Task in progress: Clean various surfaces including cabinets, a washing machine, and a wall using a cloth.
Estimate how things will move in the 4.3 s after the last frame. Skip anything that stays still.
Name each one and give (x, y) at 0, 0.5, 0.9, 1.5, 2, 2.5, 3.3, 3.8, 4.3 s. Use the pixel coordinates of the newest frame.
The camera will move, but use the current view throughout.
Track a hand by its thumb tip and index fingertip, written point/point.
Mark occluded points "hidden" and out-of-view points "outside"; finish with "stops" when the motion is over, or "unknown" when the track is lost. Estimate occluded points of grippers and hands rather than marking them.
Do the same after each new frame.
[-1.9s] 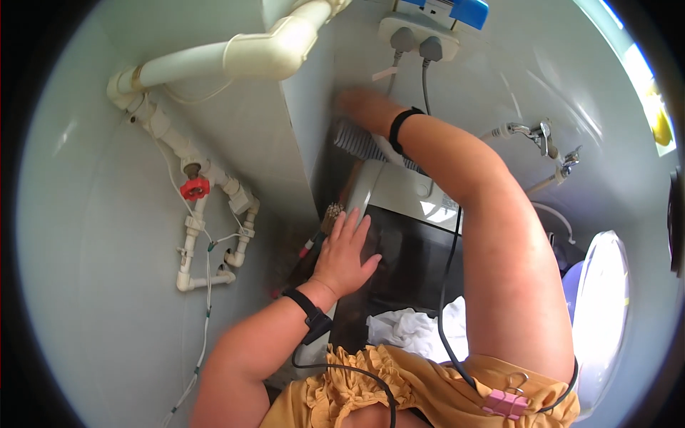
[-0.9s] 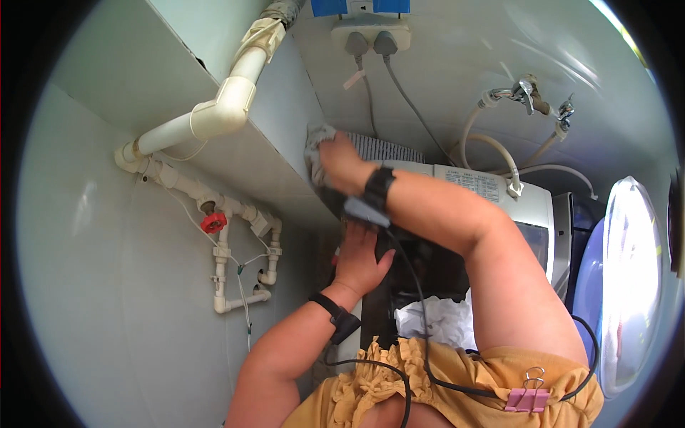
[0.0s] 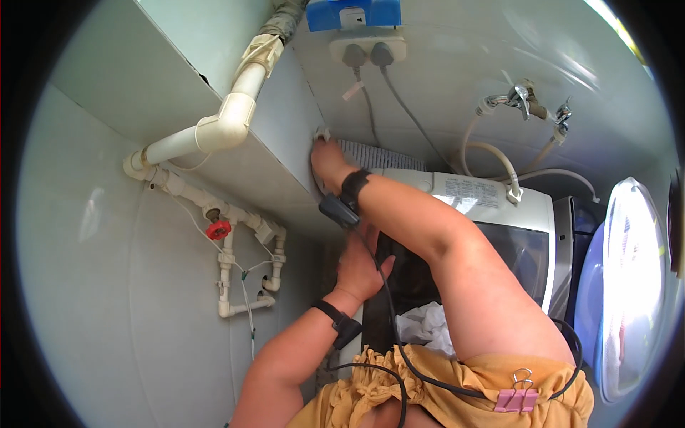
grey cleaning cloth: (320, 139) (381, 228) (437, 59) (469, 20) (441, 104) (499, 273) (471, 253) (494, 199) outside
right hand: (314, 139)/(311, 140) (394, 183)/(373, 182) (441, 45)/(435, 36) (450, 38)/(456, 9) (460, 109)/(451, 77) (529, 249)/(534, 205) (531, 234)/(508, 197) (518, 179)/(494, 162) outside

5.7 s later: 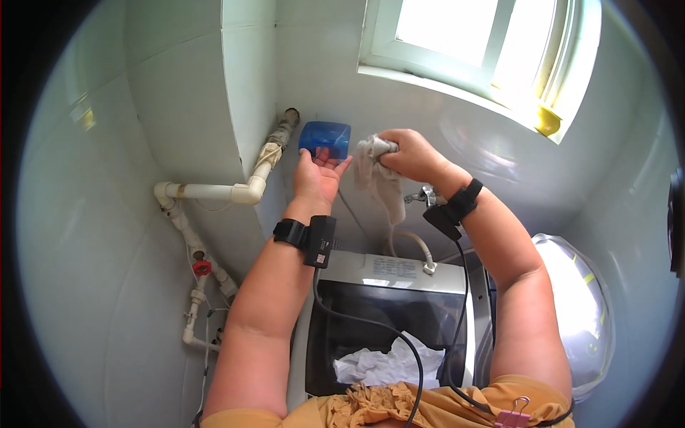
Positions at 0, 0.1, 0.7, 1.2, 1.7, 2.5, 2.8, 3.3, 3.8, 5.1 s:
grey cleaning cloth: (377, 166) (360, 144) (342, 166) (321, 157) (323, 134) (335, 141) (416, 173) (458, 315) (421, 322) (503, 199)
blue socket cover: (324, 139) (321, 138) (315, 137) (322, 142) (330, 147) (313, 150) (322, 144) (312, 145) (326, 137) (326, 137)
left hand: (300, 149)/(319, 147) (299, 148)/(316, 146) (302, 147)/(320, 140) (308, 144)/(322, 138) (305, 147)/(322, 139) (301, 158)/(321, 157) (297, 152)/(320, 153) (301, 147)/(316, 152) (383, 291)/(402, 292) (396, 329)/(395, 302)
right hand: (383, 155)/(372, 143) (367, 142)/(356, 126) (345, 151)/(333, 139) (319, 129)/(308, 118) (326, 115)/(333, 116) (346, 134)/(341, 124) (432, 165)/(421, 155) (474, 310)/(463, 300) (447, 302)/(424, 294) (507, 198)/(513, 194)

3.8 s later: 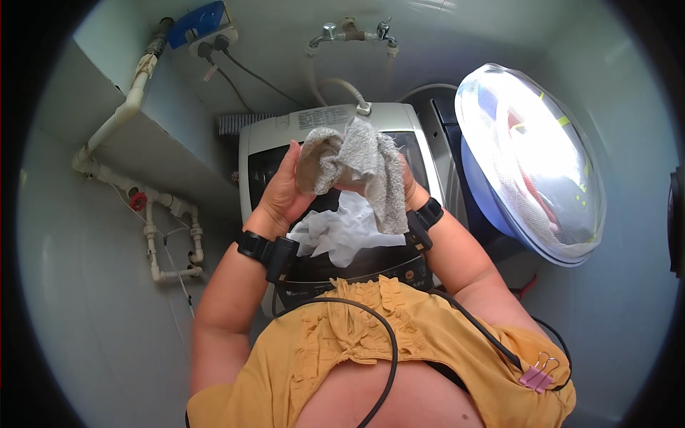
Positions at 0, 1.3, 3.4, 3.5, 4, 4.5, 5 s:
grey cleaning cloth: (353, 166) (428, 21) (327, 169) (327, 175) (353, 13) (339, 29) outside
left hand: (295, 140)/(324, 137) (343, 184)/(336, 156) (299, 196)/(305, 152) (299, 196)/(306, 151) (305, 185)/(310, 146) (323, 53)/(327, 25) (316, 52)/(330, 30)
right hand: (376, 135)/(347, 132) (431, 19)/(440, 16) (341, 173)/(326, 164) (340, 174)/(326, 163) (358, 17)/(363, 3) (346, 34)/(343, 26) outside

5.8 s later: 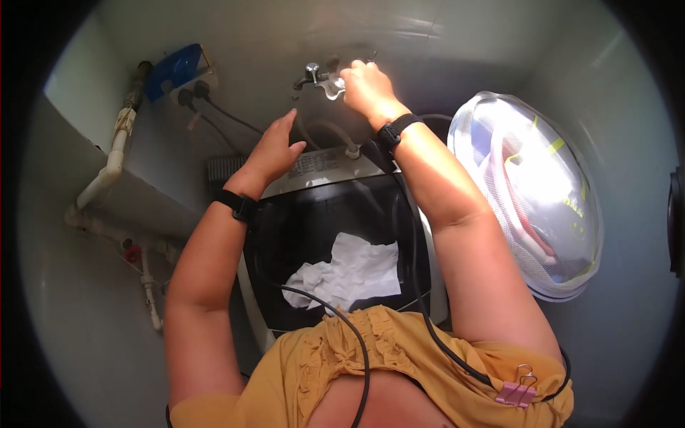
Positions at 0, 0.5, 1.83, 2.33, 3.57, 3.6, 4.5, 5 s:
grey cleaning cloth: (334, 87) (377, 199) (478, 329) (494, 344) (484, 332) (483, 332) (474, 338) (465, 335)
white paper towel: (355, 271) (355, 271) (411, 291) hidden hidden hidden outside outside
left hand: (299, 143)/(290, 110) (287, 258)/(284, 233) (387, 274)/(398, 269) unknown
right hand: (351, 82)/(345, 76) (389, 194)/(382, 180) (478, 334)/(481, 317) (495, 348)/(497, 336) (483, 335)/(486, 321) (483, 336)/(486, 321) (477, 337)/(478, 322) (464, 338)/(466, 319)

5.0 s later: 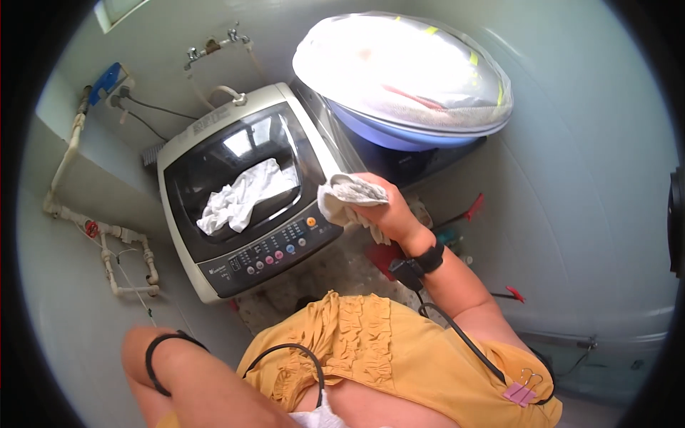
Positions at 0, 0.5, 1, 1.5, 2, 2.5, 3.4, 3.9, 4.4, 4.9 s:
grey cleaning cloth: (351, 199) (349, 193) (403, 221) (489, 310) (520, 353) (522, 394) outside outside outside outside
white paper towel: (319, 416) (249, 187) (270, 193) (270, 193) hidden hidden hidden hidden hidden hidden
left hand: outside (236, 193)/(231, 166) (275, 190)/(288, 167) (428, 266)/(443, 252) (513, 315)/(521, 309) (541, 324)/(545, 324) (527, 423)/(524, 426) outside outside outside
right hand: (349, 201)/(346, 182) (349, 198)/(349, 179) (401, 224)/(406, 206) (483, 315)/(498, 300) (516, 357)/(529, 350) (520, 394)/(527, 393) outside outside outside outside

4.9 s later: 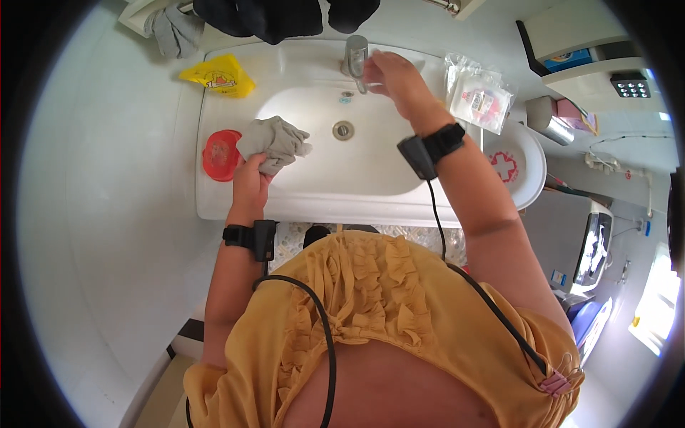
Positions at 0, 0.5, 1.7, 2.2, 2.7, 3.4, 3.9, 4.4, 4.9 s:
grey cleaning cloth: (273, 143) (282, 130) (369, 147) (349, 144) (328, 143) (331, 148) (344, 138) (340, 141) (360, 123)
left hand: (261, 153)/(262, 138) (267, 137)/(271, 128) (353, 151)/(355, 149) (337, 126)/(348, 131) (319, 130)/(331, 126) (304, 143)/(309, 129) (302, 127)/(300, 119) (309, 143)/(311, 141) unknown
right hand: (371, 53)/(357, 67) (384, 57)/(353, 68) (388, 129)/(389, 132) (336, 179)/(335, 152) (351, 135)/(346, 126) (360, 148)/(362, 142) (379, 136)/(379, 123) (365, 139)/(365, 137) (390, 120)/(394, 115)

